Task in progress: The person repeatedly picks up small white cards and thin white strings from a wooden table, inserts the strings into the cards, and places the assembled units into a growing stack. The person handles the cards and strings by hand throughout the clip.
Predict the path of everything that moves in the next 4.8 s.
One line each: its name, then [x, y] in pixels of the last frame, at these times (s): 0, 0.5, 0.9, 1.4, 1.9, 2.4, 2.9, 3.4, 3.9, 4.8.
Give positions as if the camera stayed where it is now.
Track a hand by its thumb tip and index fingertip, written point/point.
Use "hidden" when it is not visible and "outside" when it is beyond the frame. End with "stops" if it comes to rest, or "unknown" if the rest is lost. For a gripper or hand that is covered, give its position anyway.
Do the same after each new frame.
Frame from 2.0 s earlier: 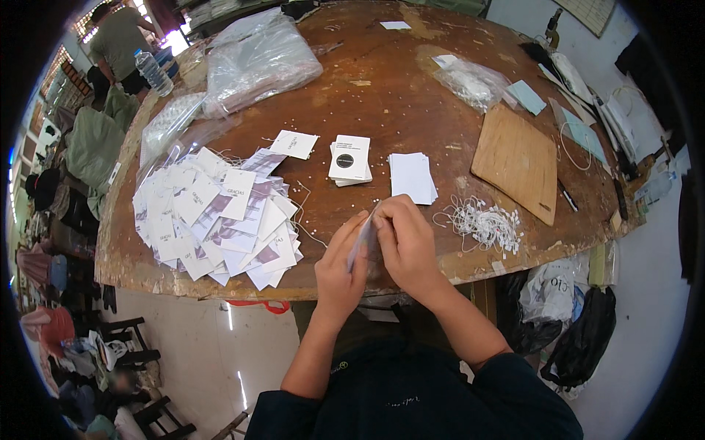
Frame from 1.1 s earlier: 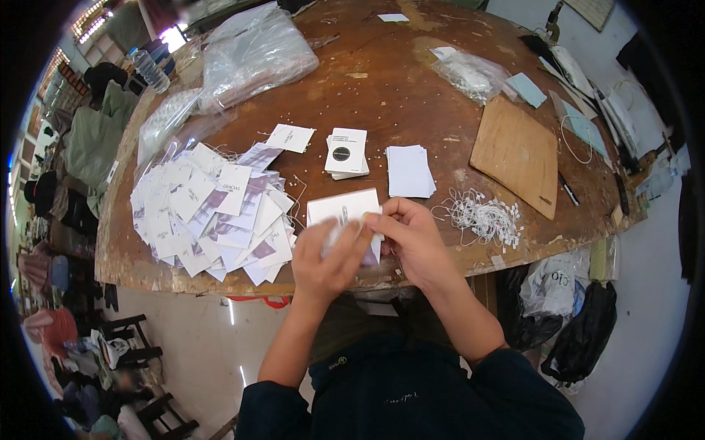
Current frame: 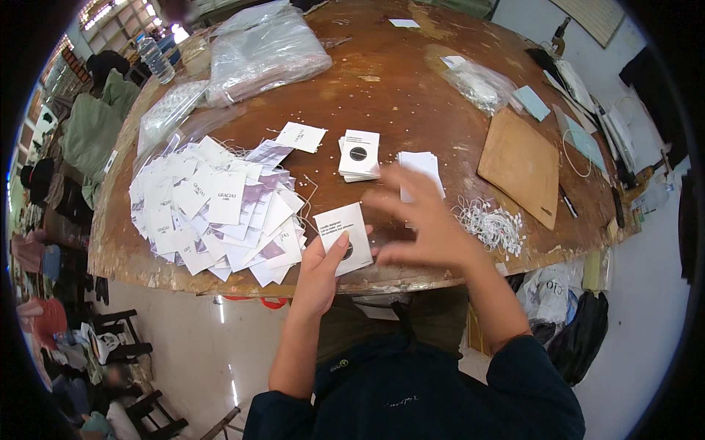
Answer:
white printed card with black circle: [344, 238] [347, 246] [337, 231] [363, 213] [378, 216] [377, 220] [367, 228] [393, 246] [380, 225] [195, 215]
pale lavender card: [420, 168] [420, 174] [372, 247] [358, 248] [363, 246] [365, 244] [353, 249] [370, 261] [368, 249] hidden
thin white string: hidden hidden hidden hidden hidden hidden [473, 196] [457, 206] [387, 229] hidden
left hand: [342, 236]/[349, 221] [342, 240]/[350, 228] [315, 222]/[346, 214] [355, 231]/[362, 217] [354, 233]/[357, 220] [357, 235]/[349, 220] [344, 238]/[338, 223] [362, 251]/[357, 231] [361, 241]/[355, 226] [224, 205]/[212, 182]
right hand: [381, 253]/[374, 196] [423, 201]/[419, 167] [385, 276]/[374, 206] [384, 215]/[377, 216] [375, 220]/[374, 220] [385, 221]/[384, 217] [472, 189]/[471, 187] [463, 197]/[456, 189] [391, 233]/[395, 230] [367, 154]/[376, 135]

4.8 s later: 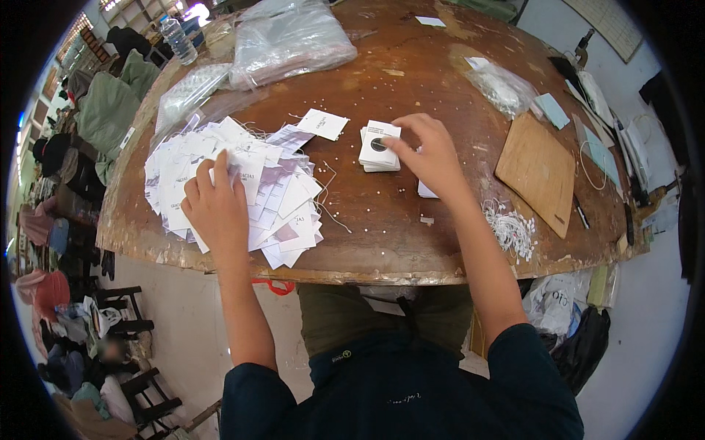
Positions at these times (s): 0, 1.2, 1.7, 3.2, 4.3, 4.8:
white printed card with black circle: [211, 192] [209, 163] stops
white printed card with black circle: [380, 144] [361, 224] [357, 224] [393, 200] [419, 231] [456, 261]
pale lavender card: [425, 189] [425, 189] [444, 165] [384, 227] [399, 240] [431, 266]
thin white string: hidden hidden hidden hidden [482, 196] [449, 223]
left hand: [241, 185]/[231, 161] [360, 225]/[369, 213] [341, 217]/[355, 204] [372, 222]/[376, 211] [387, 243]/[393, 225] [425, 266]/[429, 251]
right hand: [388, 145]/[398, 128] [408, 219]/[413, 163] [442, 191]/[447, 158] [393, 204]/[390, 207] [479, 187]/[475, 192] [483, 175]/[473, 179]

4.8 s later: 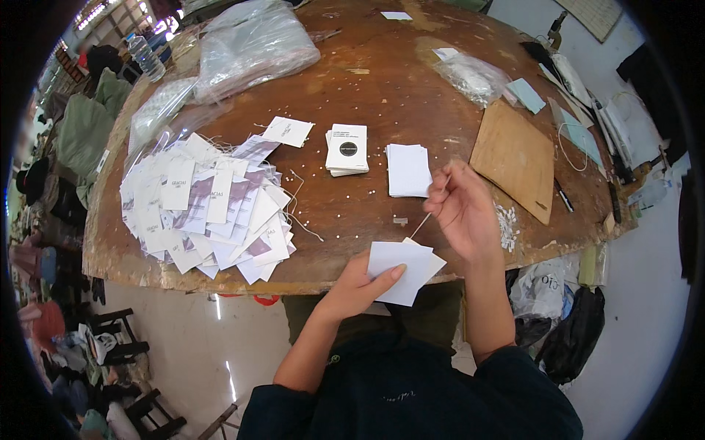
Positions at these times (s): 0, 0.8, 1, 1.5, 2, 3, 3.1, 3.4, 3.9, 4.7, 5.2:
white printed card with black circle: [432, 262] [343, 219] [346, 220] [330, 224] [197, 184] stops
pale lavender card: [401, 273] [336, 236] [339, 236] [359, 251] hidden hidden hidden hidden hidden hidden hidden
thin white string: [422, 223] [355, 208] [358, 208] hidden hidden hidden hidden hidden hidden hidden hidden
white printed card with black circle: [348, 147] [348, 147] [348, 147] [348, 147] [348, 147] [330, 248] [328, 249] [321, 245] [321, 243] [340, 209] [329, 207]
pale lavender card: [409, 170] [409, 170] [409, 170] [409, 170] [409, 170] [409, 170] [409, 170] [407, 171] [410, 168] [341, 248] [338, 243]
left hand: [401, 268]/[405, 252] [339, 236]/[337, 218] [343, 238]/[340, 218] [338, 250]/[351, 240] [257, 217]/[245, 198] [328, 242]/[332, 227] [326, 243]/[330, 229] [319, 237]/[322, 224] [313, 236]/[318, 220] [331, 231]/[341, 216] [323, 224]/[336, 212]
right hand: [453, 171]/[443, 175] [362, 215]/[359, 213] [365, 218]/[362, 214] [358, 209]/[362, 222] [358, 171]/[359, 139] [400, 211]/[401, 167] [411, 205]/[411, 164] [412, 200]/[409, 164] [416, 194]/[416, 167] [358, 231]/[357, 196] [362, 209]/[359, 213]

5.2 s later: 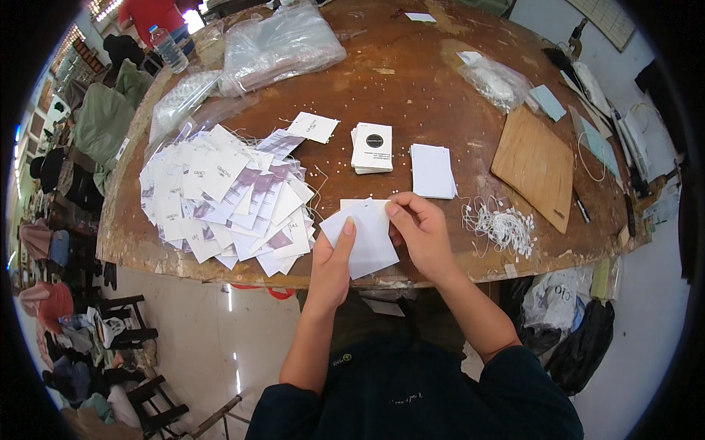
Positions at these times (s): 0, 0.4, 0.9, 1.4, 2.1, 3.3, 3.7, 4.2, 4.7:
white printed card with black circle: [352, 203] [377, 207] [379, 216] [385, 228] [386, 232] [380, 230] [352, 219] [228, 206] [219, 214]
pale lavender card: [362, 239] [367, 244] [368, 245] [369, 255] [368, 256] [370, 249] [319, 214] hidden hidden
thin white string: hidden hidden hidden [482, 200] [497, 198] [389, 221] hidden hidden hidden
left hand: [346, 220]/[358, 209] [352, 222]/[361, 212] [353, 228]/[351, 215] [360, 236]/[358, 223] [358, 240]/[356, 227] [377, 246]/[373, 225] [364, 245]/[377, 229] [262, 201]/[253, 178] [325, 233]/[319, 212]
right hand: [386, 207]/[382, 212] [378, 213]/[378, 216] [419, 216]/[422, 208] [479, 189]/[476, 183] [498, 189]/[496, 178] [390, 222]/[392, 223] [390, 220]/[384, 223] [430, 177]/[438, 156] [434, 201]/[436, 158]

